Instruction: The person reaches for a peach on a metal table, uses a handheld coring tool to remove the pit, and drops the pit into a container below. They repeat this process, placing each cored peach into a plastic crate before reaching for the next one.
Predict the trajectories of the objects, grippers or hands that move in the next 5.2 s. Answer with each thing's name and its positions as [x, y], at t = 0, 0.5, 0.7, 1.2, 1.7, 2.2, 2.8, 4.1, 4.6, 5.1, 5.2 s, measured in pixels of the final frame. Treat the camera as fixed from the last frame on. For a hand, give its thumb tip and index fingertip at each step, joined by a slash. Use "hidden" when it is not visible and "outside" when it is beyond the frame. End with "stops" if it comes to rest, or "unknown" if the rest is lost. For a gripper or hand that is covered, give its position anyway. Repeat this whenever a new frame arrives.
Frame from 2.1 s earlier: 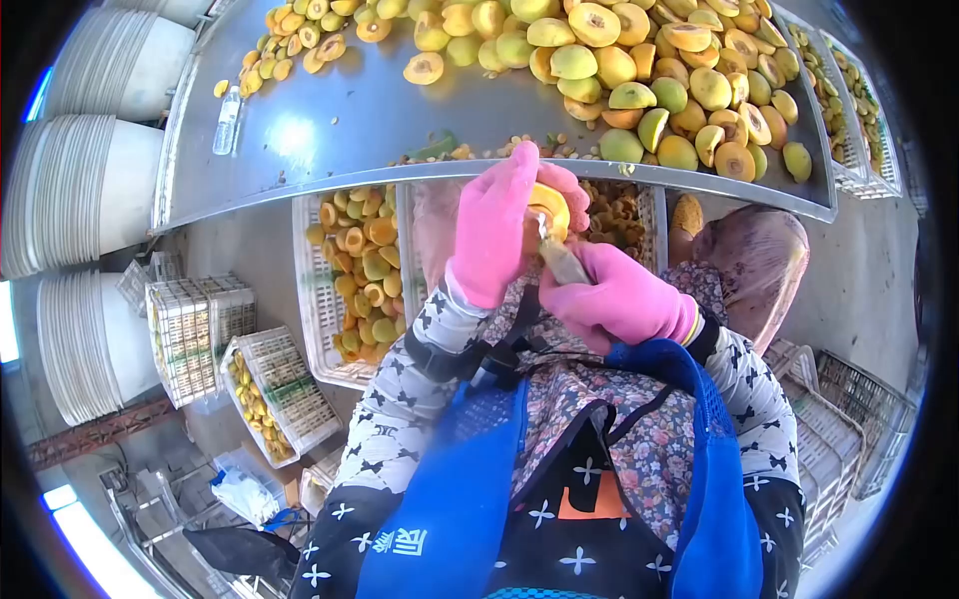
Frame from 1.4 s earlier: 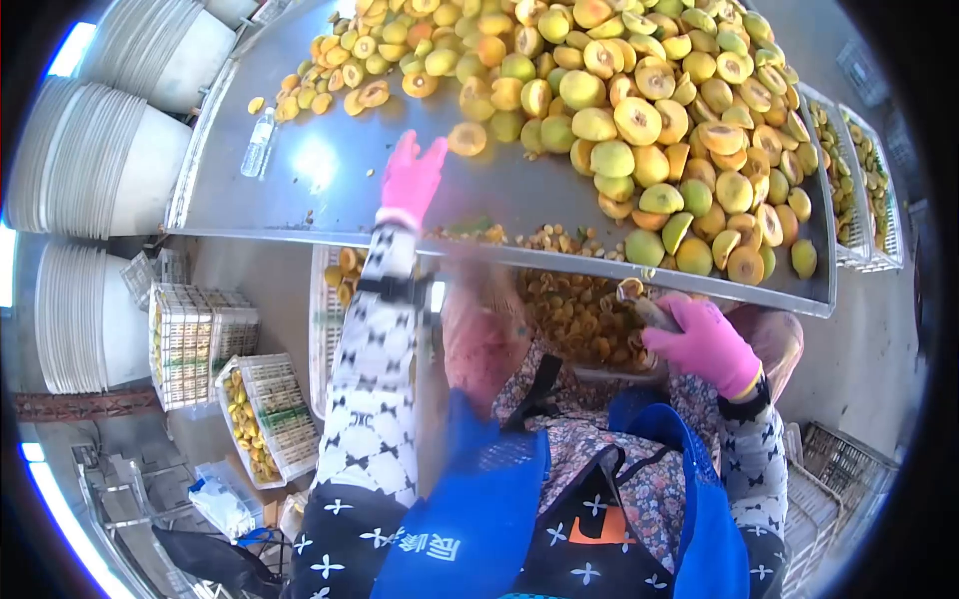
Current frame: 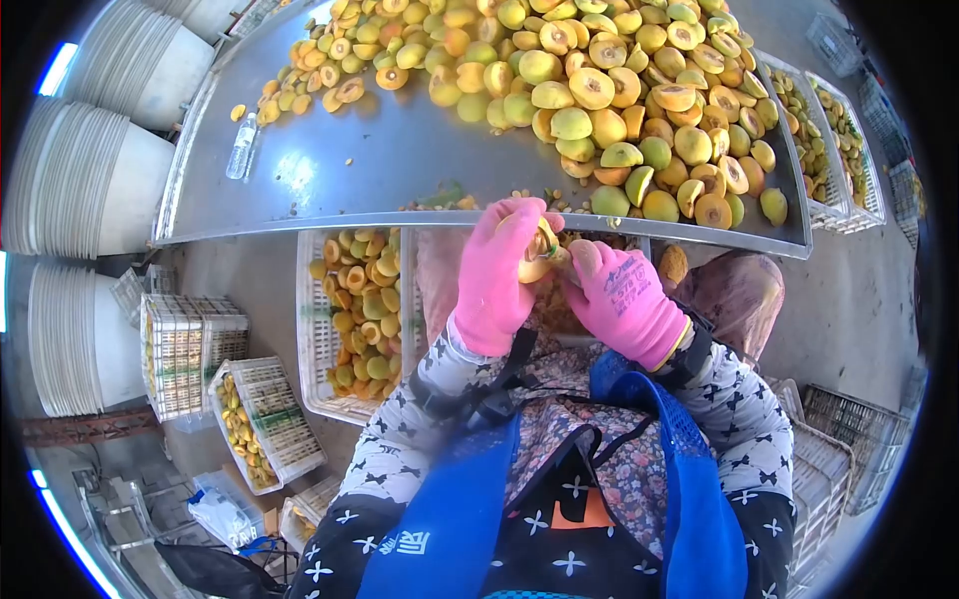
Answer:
metal coring tool: [565, 262] [551, 284] [556, 298] [623, 255] [648, 242] [597, 213] [595, 228] [586, 271] [575, 289] [574, 303] [577, 306]
yellow-green peach half: [571, 123] [571, 123] [571, 123] [571, 123] [551, 133] [549, 194] [574, 216] [561, 263] [561, 252] [566, 261] [567, 266]
left hand: [555, 248]/[547, 209] [514, 186]/[555, 210] [531, 193]/[572, 239] [487, 163]/[478, 142] [553, 123]/[548, 110] [520, 150]/[561, 148] [561, 165]/[585, 171] [565, 211]/[584, 225] [545, 193]/[579, 222] [559, 215]/[581, 239] [561, 225]/[579, 243]
right hand: [566, 287]/[575, 261] [542, 309]/[549, 299] [548, 346]/[549, 344] [627, 275]/[632, 276] [652, 273]/[649, 249] [595, 241]/[606, 197] [595, 249]/[602, 211] [586, 294]/[599, 276] [566, 325]/[571, 319] [564, 340]/[569, 341] [572, 348]/[571, 352]

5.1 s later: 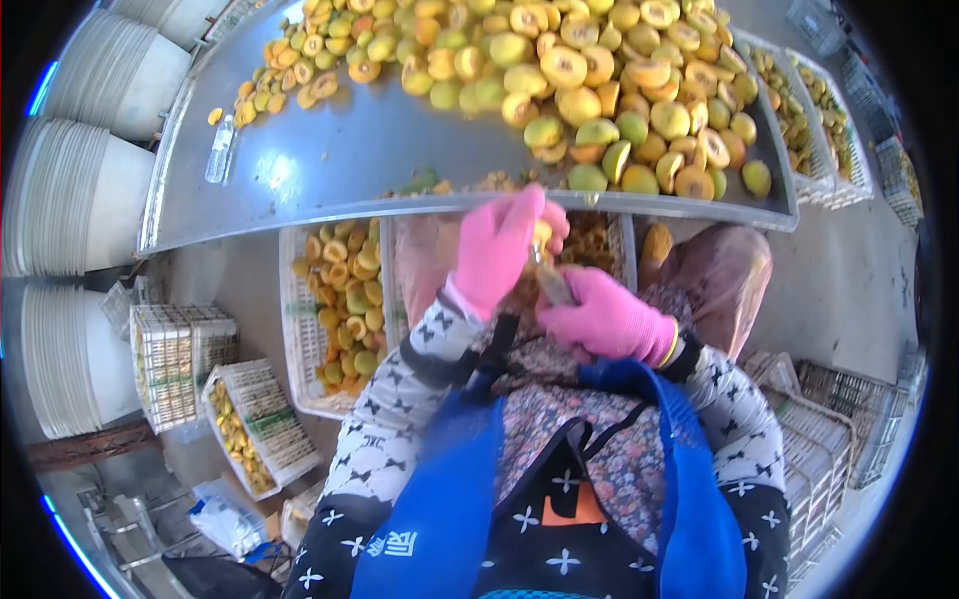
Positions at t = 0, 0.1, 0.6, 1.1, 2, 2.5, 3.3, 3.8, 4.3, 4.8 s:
metal coring tool: [551, 282] [554, 283] [544, 275] [593, 264] [624, 182] [576, 217] [552, 246] [585, 211] [563, 233] [555, 252]
yellow-green peach half: [541, 238] [541, 243] [526, 226] hidden hidden hidden hidden hidden hidden hidden
large yellow peach half: [563, 66] [563, 66] [563, 66] [563, 66] [573, 165] [539, 200] [536, 223] [526, 209] [533, 210] [522, 225]
left hand: [531, 191]/[556, 215] [532, 200]/[554, 219] [508, 173]/[546, 199] [395, 167]/[379, 151] [588, 163]/[581, 125] [502, 167]/[533, 155] [523, 186]/[535, 172] [499, 174]/[538, 161] [517, 182]/[516, 155] [510, 168]/[548, 174]
right hand: [543, 320]/[550, 321] [551, 327]/[551, 331] [545, 316]/[542, 315] [597, 284]/[604, 258] [616, 206]/[629, 169] [581, 245]/[590, 203] [558, 273]/[569, 247] [581, 229]/[587, 200] [571, 258]/[581, 228] [560, 281]/[568, 256]

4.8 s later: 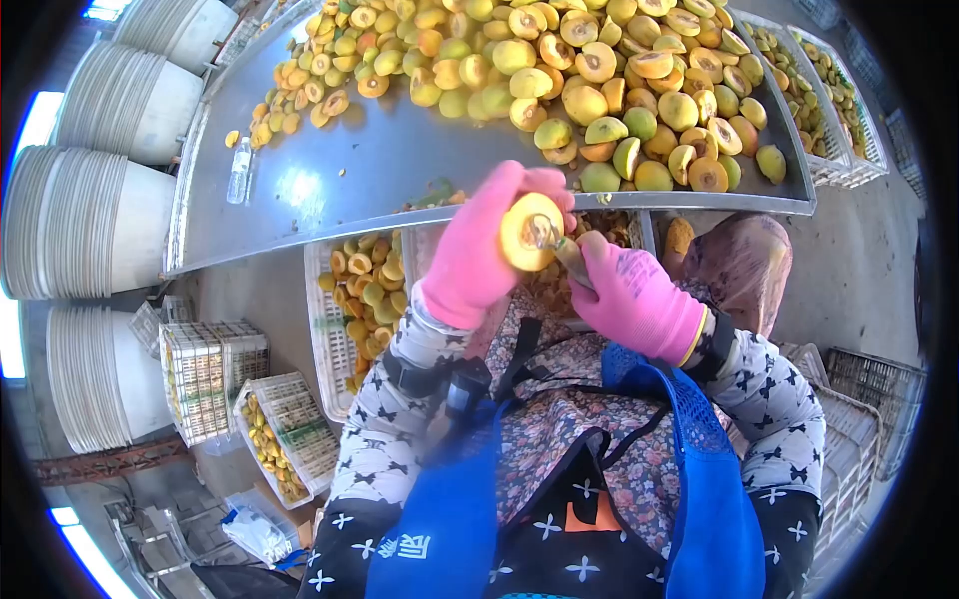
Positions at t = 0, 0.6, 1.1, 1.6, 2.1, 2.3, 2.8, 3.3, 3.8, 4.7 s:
metal coring tool: [568, 255] [556, 266] [569, 284] [535, 295] [522, 292] [525, 291] [562, 291] [647, 392] [700, 293] [593, 204]
large yellow peach half: [530, 231] [547, 231] [551, 239] [509, 252] [480, 262] [478, 256] hidden hidden hidden hidden
left hand: [513, 175]/[553, 177] [512, 186]/[550, 184] [519, 188]/[573, 198] [492, 203]/[526, 223] [478, 226]/[505, 226] [487, 262]/[506, 226] [358, 269]/[348, 250] [568, 154]/[549, 110] [585, 121]/[600, 90] [476, 157]/[464, 115]
right hand: [574, 283]/[581, 258] [553, 297]/[564, 270] [569, 339]/[562, 334] [539, 339]/[534, 337] [517, 328]/[518, 318] [522, 330]/[519, 322] [544, 304]/[537, 279] [643, 354]/[595, 304] [699, 206]/[659, 204] [568, 243]/[578, 204]

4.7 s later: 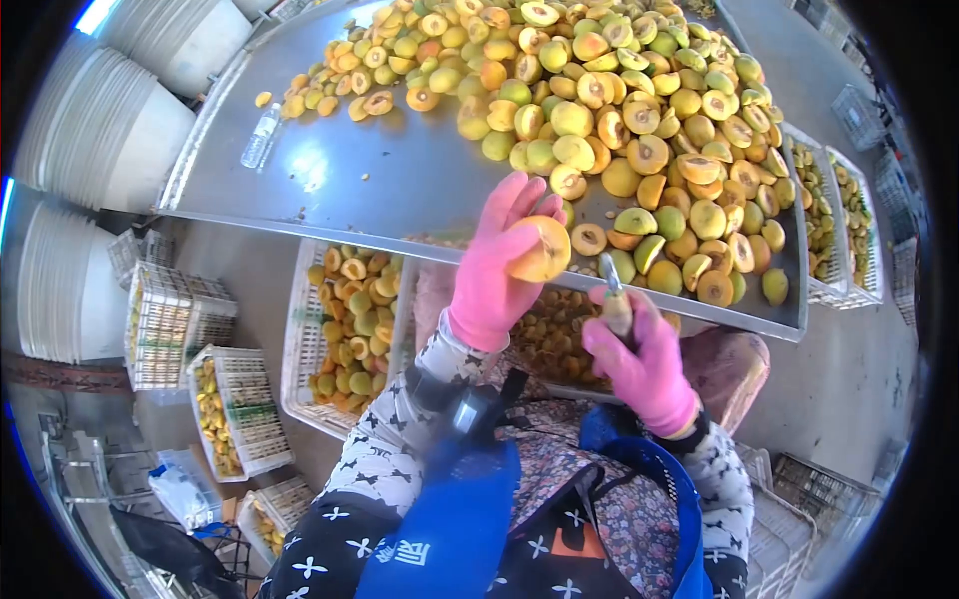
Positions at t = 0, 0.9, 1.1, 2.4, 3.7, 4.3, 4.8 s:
metal coring tool: [616, 304] [591, 322] [586, 324] [561, 343] [616, 327] [650, 334] [688, 253]
yellow peach half: [539, 249] [546, 299] [547, 310] [559, 303] hidden hidden hidden
left hand: [526, 231]/[523, 179] [538, 284]/[557, 250] [540, 284]/[565, 260] [551, 255]/[572, 274] [352, 286]/[339, 274] [387, 370]/[374, 362] [356, 158]/[329, 150]
right hand: [585, 334]/[602, 299] [582, 339]/[597, 312] [583, 342]/[592, 318] [540, 377]/[542, 378] [609, 355]/[612, 340] [641, 362]/[649, 329] [667, 271]/[681, 248]

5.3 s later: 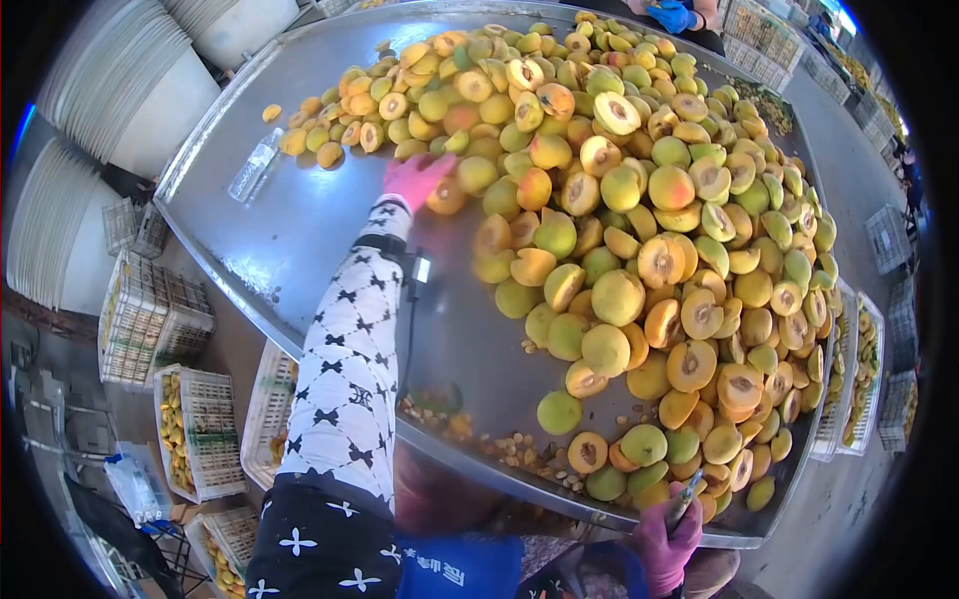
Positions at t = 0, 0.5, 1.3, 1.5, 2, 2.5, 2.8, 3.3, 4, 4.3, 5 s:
metal coring tool: [682, 502] [670, 499] [575, 596] [548, 589] [557, 583] [538, 581] [520, 590] [520, 587] [525, 581] outside [552, 575]
orange-yellow peach half: hidden hidden [522, 554] [536, 586] [528, 567] [518, 585] [527, 588] [534, 568] [539, 565] outside [329, 494]
orange peach half: [444, 195] [536, 365] [504, 327] stops
left hand: [443, 166]/[427, 157] [542, 351]/[522, 314] [500, 545]/[553, 515] [502, 581]/[558, 539] [513, 559]/[558, 529] [530, 579]/[554, 555] [516, 576]/[547, 559] [521, 550]/[545, 536] [528, 546]/[554, 540] [544, 573]/[558, 590] [348, 483]/[343, 462]
right hand: [654, 511]/[675, 488] [642, 513]/[671, 491] outside/[586, 587] outside/[562, 580] [537, 591]/[567, 575] [520, 593]/[539, 580] outside/[506, 597] outside/[506, 596] [505, 592]/[519, 587] outside [535, 597]/[542, 586]

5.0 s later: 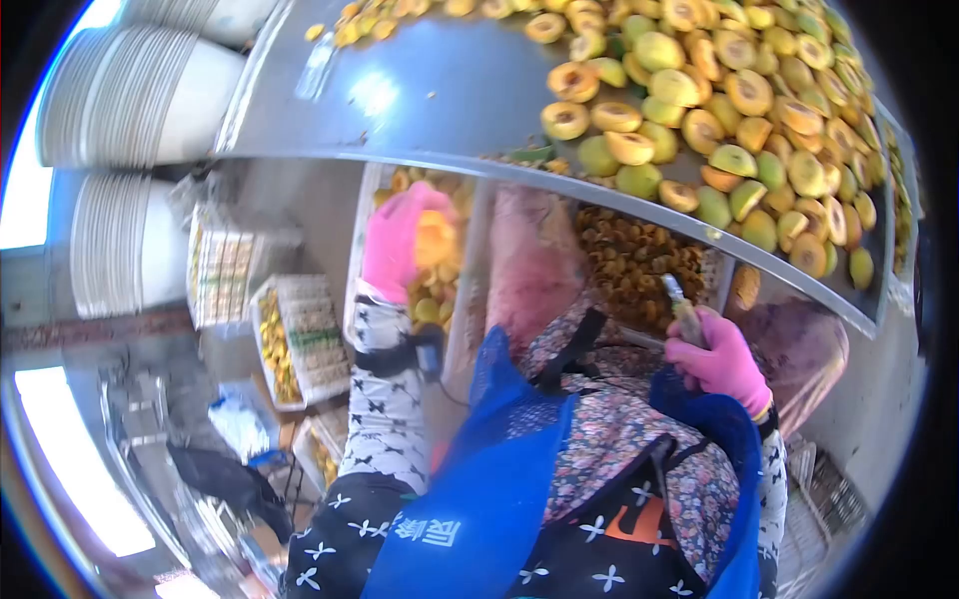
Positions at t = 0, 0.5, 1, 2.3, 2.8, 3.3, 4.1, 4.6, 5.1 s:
metal coring tool: [685, 314] [657, 299] [629, 287] [730, 220] [687, 291] [664, 299] [673, 341] [677, 319] [727, 251]
yellow peach half: [565, 120] [565, 120] [565, 120] [655, 231] [647, 243] [637, 253] [607, 235] hidden hidden
yellow-green peach half: [598, 154] [598, 154] [598, 154] [598, 154] [598, 154] [598, 154] [598, 154] [619, 175] [649, 208]
left hand: [454, 216]/[447, 196] [432, 251]/[420, 234] [404, 310]/[396, 306] [676, 248]/[677, 200] [647, 217]/[681, 204] [671, 249]/[673, 223] [628, 212]/[641, 220] [615, 142]/[587, 142] [649, 228]/[667, 160]
right hand: [672, 349]/[677, 340] [642, 328]/[649, 318] [617, 315]/[626, 302] [708, 255]/[716, 216] [677, 311]/[699, 292] [653, 325]/[672, 308] [650, 383]/[646, 377] [672, 345]/[686, 330] [697, 272]/[724, 233]

